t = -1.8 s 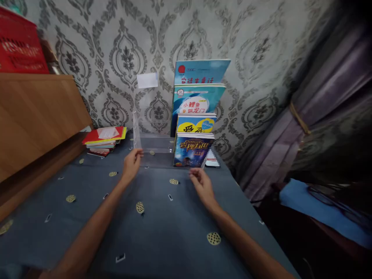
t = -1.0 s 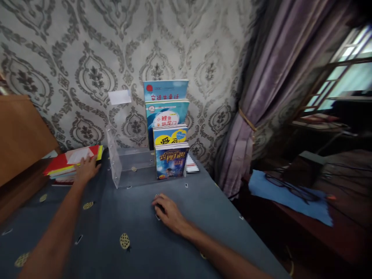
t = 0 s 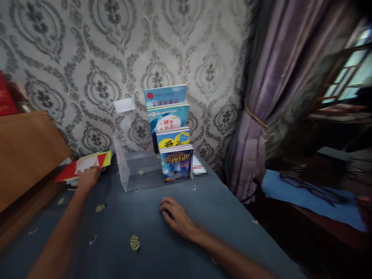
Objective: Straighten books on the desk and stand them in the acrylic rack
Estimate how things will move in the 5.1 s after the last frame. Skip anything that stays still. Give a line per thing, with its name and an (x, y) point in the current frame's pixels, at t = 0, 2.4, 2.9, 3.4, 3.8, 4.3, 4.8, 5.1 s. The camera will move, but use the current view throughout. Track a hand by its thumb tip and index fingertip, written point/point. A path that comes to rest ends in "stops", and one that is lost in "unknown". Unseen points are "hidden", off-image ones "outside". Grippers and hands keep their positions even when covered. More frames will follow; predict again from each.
red picture puzzle book: (83, 165) hidden (101, 223) (120, 229) (152, 222) (160, 214) (158, 217) (156, 226)
right hand: (164, 213)/(158, 213) (161, 214)/(156, 216) (160, 217)/(156, 218) (158, 218)/(156, 216) (166, 208)/(164, 205) (172, 206)/(169, 202) stops

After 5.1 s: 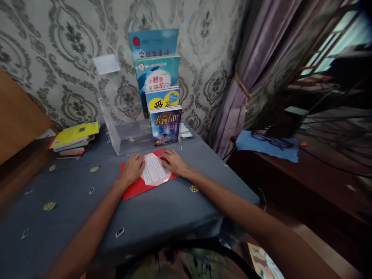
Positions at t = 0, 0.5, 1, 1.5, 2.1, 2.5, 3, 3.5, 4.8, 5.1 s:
red picture puzzle book: (150, 171) (150, 170) (151, 171) (152, 173) (149, 183) (141, 186) (144, 189) (144, 190) (135, 186) (135, 186)
left hand: (145, 160)/(146, 160) (144, 161)/(147, 159) (145, 161)/(148, 158) (144, 162)/(149, 158) (137, 162)/(138, 161) (151, 166)/(155, 161) (156, 172)/(161, 167) unknown
right hand: (162, 160)/(159, 158) (160, 161)/(157, 156) (158, 161)/(156, 153) (161, 163)/(159, 156) (167, 173)/(166, 168) (167, 194)/(162, 195) (155, 170)/(150, 162) (156, 171)/(150, 164) (164, 153)/(159, 152) (168, 149)/(163, 154)

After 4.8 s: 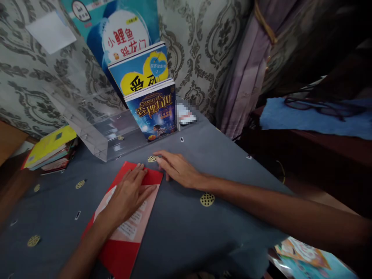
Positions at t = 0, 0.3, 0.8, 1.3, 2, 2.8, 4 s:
red picture puzzle book: (123, 212) (123, 213) (123, 212) (124, 214) (127, 211) (142, 186) (141, 190)
left hand: (152, 185)/(149, 170) (157, 186)/(151, 178) (152, 182)/(149, 187) (154, 183)/(150, 188) (122, 190)/(121, 178) (148, 194)/(155, 181) (167, 212)/(168, 200)
right hand: (155, 160)/(150, 157) (159, 153)/(155, 159) (161, 151)/(155, 158) (160, 155)/(153, 157) (152, 178)/(148, 176) (149, 164)/(143, 156) (181, 197)/(164, 192)

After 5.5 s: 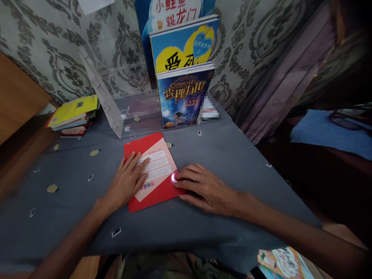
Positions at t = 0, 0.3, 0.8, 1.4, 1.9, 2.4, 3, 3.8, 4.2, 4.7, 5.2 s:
red picture puzzle book: (152, 167) (151, 168) (151, 167) (149, 166) (149, 167) (150, 167) (151, 170) (148, 157) (142, 134) (148, 150) (150, 151)
left hand: (145, 174)/(148, 159) (145, 174)/(148, 160) (145, 174)/(148, 160) (137, 168)/(142, 159) (135, 167)/(139, 158) (135, 166)/(139, 157) (123, 178)/(139, 168) (131, 157)/(136, 151) (116, 129)/(128, 132) (127, 145)/(135, 138) (140, 162)/(145, 146)
right hand: (178, 196)/(173, 189) (162, 163)/(156, 154) (157, 148)/(153, 140) (162, 158)/(157, 150) (163, 160)/(157, 151) (164, 159)/(158, 152) (165, 161)/(158, 157) (168, 146)/(160, 154) (167, 140)/(158, 141) (162, 145)/(163, 150) (162, 150)/(162, 145)

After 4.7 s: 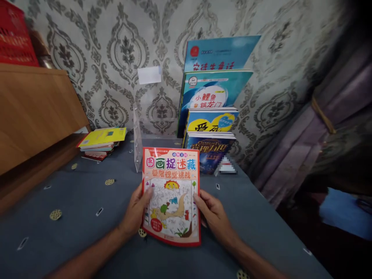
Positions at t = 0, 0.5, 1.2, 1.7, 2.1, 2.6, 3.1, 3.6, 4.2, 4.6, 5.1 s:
red picture puzzle book: (171, 197) (172, 198) (172, 199) (170, 202) (168, 208) (171, 202) (168, 204) (148, 226) (149, 212) (155, 209) (152, 211)
left hand: (153, 187)/(157, 179) (165, 211)/(168, 192) (164, 208)/(168, 193) (162, 207)/(169, 194) (160, 215)/(168, 204) (162, 209)/(164, 197) (152, 181)/(155, 180) (156, 194)/(154, 184) (180, 223)/(176, 213) (182, 218)/(178, 214) (182, 223)/(178, 215)
right hand: (190, 197)/(184, 200) (187, 202)/(183, 194) (187, 202)/(182, 194) (189, 201)/(179, 193) (189, 206)/(174, 196) (195, 203)/(181, 196) (193, 205)/(183, 203) (189, 199)/(185, 198) (194, 198)/(186, 196) (198, 197)/(188, 198) (192, 206)/(187, 212)

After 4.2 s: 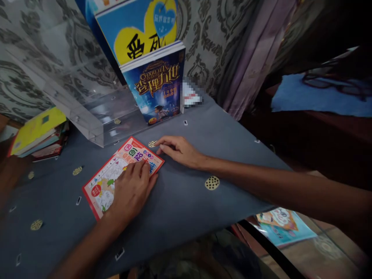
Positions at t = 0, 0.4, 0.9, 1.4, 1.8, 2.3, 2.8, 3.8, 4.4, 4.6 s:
red picture puzzle book: (121, 180) (123, 176) (122, 178) (122, 184) (136, 174) (135, 174) (135, 173) (135, 178) (118, 172) (112, 167)
left hand: (155, 173)/(150, 166) (153, 169)/(151, 166) (155, 172)/(152, 166) (119, 174)/(119, 162) (129, 177)/(125, 170) (156, 204)/(159, 192) (159, 205)/(159, 194) (112, 168)/(113, 161) (75, 175)/(88, 156) (74, 178)/(85, 161)
right hand: (160, 146)/(153, 148) (160, 143)/(154, 149) (159, 154)/(157, 161) (156, 168)/(155, 166) (151, 150)/(147, 143) (153, 159)/(147, 158) (152, 166)/(146, 163) (155, 195)/(143, 171) (136, 153)/(134, 140) (143, 156)/(139, 152)

